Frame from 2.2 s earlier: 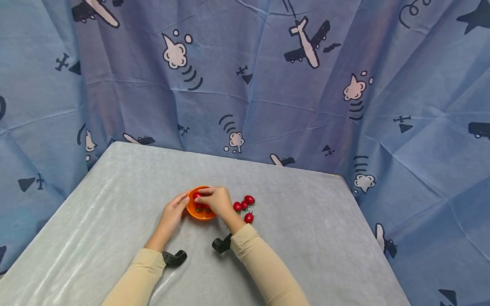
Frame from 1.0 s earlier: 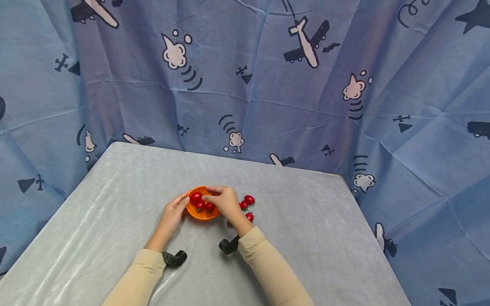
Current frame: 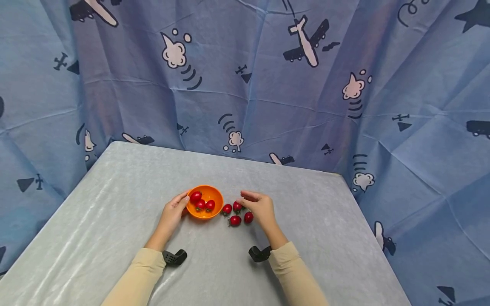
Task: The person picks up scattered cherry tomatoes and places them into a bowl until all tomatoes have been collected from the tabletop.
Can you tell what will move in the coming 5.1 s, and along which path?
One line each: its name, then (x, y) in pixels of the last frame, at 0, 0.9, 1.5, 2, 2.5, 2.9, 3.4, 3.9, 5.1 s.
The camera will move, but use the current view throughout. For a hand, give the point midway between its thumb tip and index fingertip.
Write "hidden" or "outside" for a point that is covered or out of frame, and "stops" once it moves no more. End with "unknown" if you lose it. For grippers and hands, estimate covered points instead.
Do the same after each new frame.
red cherry tomato: (248, 218) (248, 218) (248, 218) (248, 218) (248, 217) (248, 217) (249, 217) (249, 210) (224, 198)
right hand: (247, 195) (261, 204) (261, 209) (258, 211) (256, 212) (255, 213) (255, 213) (256, 207) (230, 195)

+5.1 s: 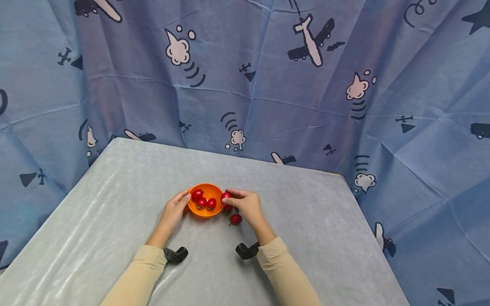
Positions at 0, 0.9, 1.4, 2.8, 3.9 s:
red cherry tomato: (226, 197) (213, 194) (208, 193) stops
right hand: (232, 194) (220, 191) (214, 189) (213, 191) (212, 193)

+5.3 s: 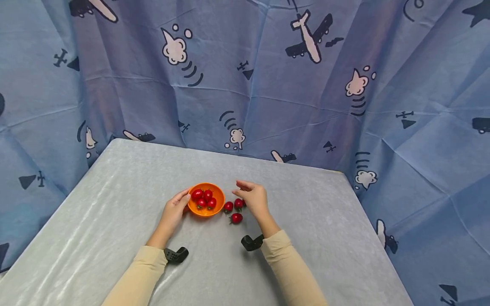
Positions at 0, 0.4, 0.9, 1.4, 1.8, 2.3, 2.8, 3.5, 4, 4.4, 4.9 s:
red cherry tomato: (250, 196) (250, 196) (250, 196) (250, 196) (250, 196) (250, 196) (250, 195) (251, 193) (246, 193) (242, 194) (235, 195)
right hand: (242, 185) (251, 189) (261, 189) (263, 190) (262, 190) (259, 191) (259, 192) (258, 191) (254, 192) (249, 193) (243, 193)

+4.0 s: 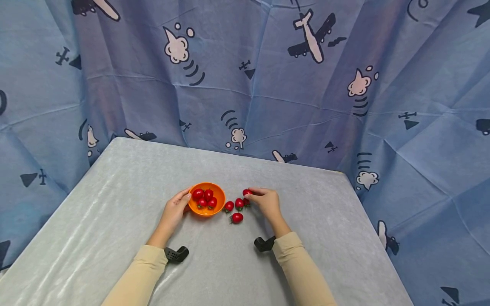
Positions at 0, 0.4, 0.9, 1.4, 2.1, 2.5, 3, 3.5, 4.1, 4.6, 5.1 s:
red cherry tomato: (247, 193) (243, 194) (236, 195) (232, 195) (221, 196) (215, 198) (210, 199) (208, 201) (204, 201) (202, 203) (200, 205)
right hand: (255, 191) (250, 192) (244, 193) (239, 193) (229, 195) (221, 196) (216, 196) (214, 198) (210, 198) (208, 200) (206, 200)

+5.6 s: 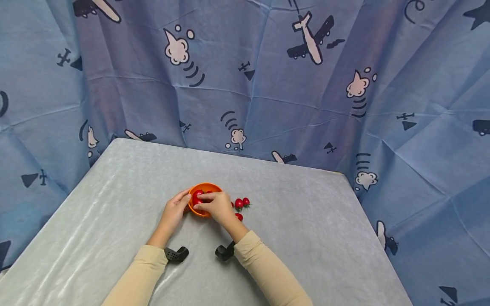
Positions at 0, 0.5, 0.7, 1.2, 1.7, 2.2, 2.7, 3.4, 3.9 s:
right hand: (204, 201) (204, 201) (204, 201) (212, 199) (227, 198) (238, 201) (243, 205) (246, 209) (245, 211)

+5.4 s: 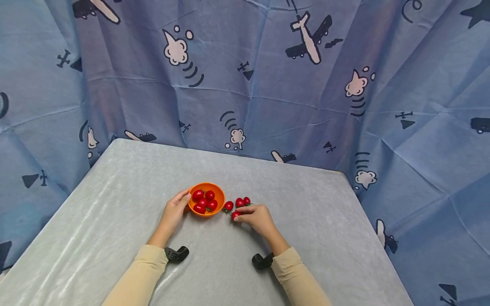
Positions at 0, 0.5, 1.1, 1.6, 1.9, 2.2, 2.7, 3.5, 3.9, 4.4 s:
red cherry tomato: (237, 216) (237, 209) (230, 202) (224, 199) (221, 198) (219, 197) (215, 197) (208, 198) (206, 199) (204, 200)
right hand: (243, 214) (243, 208) (238, 201) (231, 197) (228, 196) (225, 195) (221, 195) (214, 196) stops

